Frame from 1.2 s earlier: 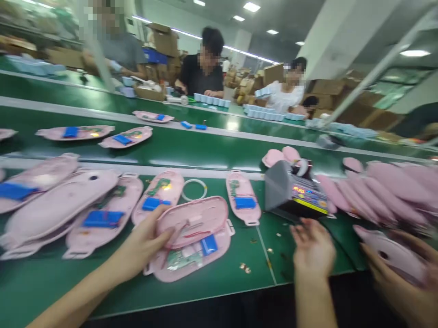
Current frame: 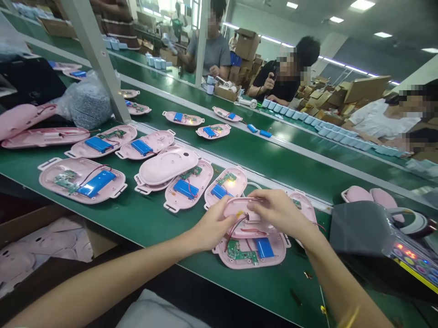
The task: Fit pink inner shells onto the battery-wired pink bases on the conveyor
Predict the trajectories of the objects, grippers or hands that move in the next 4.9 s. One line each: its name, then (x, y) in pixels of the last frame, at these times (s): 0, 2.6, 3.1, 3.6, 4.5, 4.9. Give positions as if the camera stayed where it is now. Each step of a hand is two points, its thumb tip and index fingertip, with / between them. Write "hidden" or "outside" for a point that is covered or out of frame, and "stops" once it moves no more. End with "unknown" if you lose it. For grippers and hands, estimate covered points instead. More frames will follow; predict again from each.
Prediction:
pink inner shell with wires: (248, 217) (299, 161) stops
pink inner shell with wires: hidden hidden hidden hidden (292, 231) (279, 225)
pink base with battery and circuit board: (252, 249) (288, 285) (291, 289) (289, 280) (285, 276) (285, 276)
left hand: (242, 216)/(243, 209) (280, 267)/(275, 243) (276, 294)/(274, 292) (274, 255)/(268, 258) (276, 224)/(270, 214) (274, 226)/(273, 220)

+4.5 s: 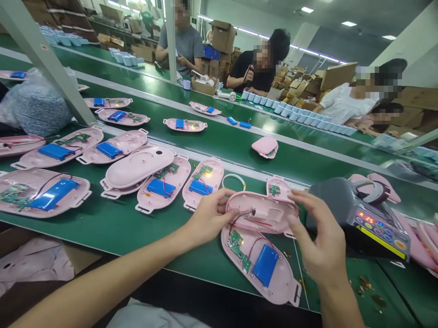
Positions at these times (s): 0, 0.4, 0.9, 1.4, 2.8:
pink inner shell with wires: (261, 214) (251, 210) (249, 210) hidden (254, 214)
left hand: (245, 210)/(242, 201) (245, 212)/(245, 207) (245, 210)/(242, 213) unknown
right hand: (280, 214)/(283, 195) (246, 207)/(249, 204) (248, 205)/(241, 196) (384, 250)/(355, 247) (253, 200)/(251, 203)

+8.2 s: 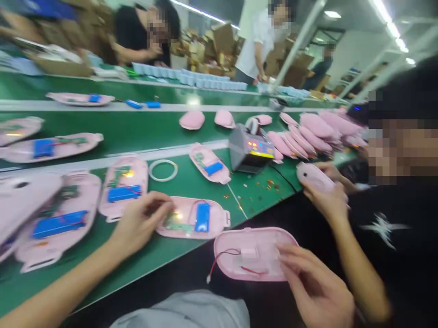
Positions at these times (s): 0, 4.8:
pink inner shell with wires: (257, 254) (168, 193)
pink base with battery and circuit board: (192, 219) (175, 222)
left hand: (172, 205)/(170, 208) (160, 195)/(156, 191)
right hand: (281, 213)/(282, 220) (264, 169)/(261, 172)

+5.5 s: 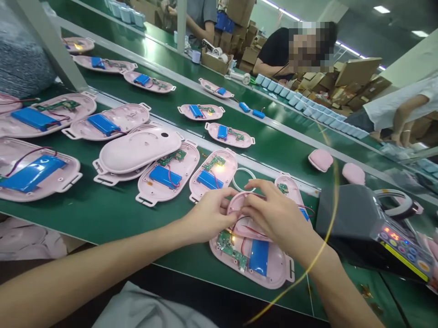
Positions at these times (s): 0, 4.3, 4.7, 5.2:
pink inner shell with wires: (250, 217) (320, 157) stops
pink inner shell with wires: hidden hidden (290, 228) (259, 217)
pink base with battery and circuit board: (250, 256) (260, 256) (253, 250) (253, 250)
left hand: (243, 216)/(247, 206) (262, 242)/(255, 238) (245, 216)/(253, 222) (255, 220)/(243, 199)

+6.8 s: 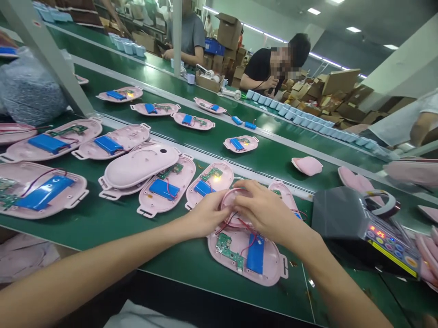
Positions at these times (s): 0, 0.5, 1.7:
pink inner shell with wires: (241, 210) (245, 212) (263, 215)
left hand: (235, 207)/(242, 209) (229, 210)/(237, 207) (259, 218)/(254, 202)
right hand: (240, 205)/(236, 211) (239, 200)/(249, 196) unknown

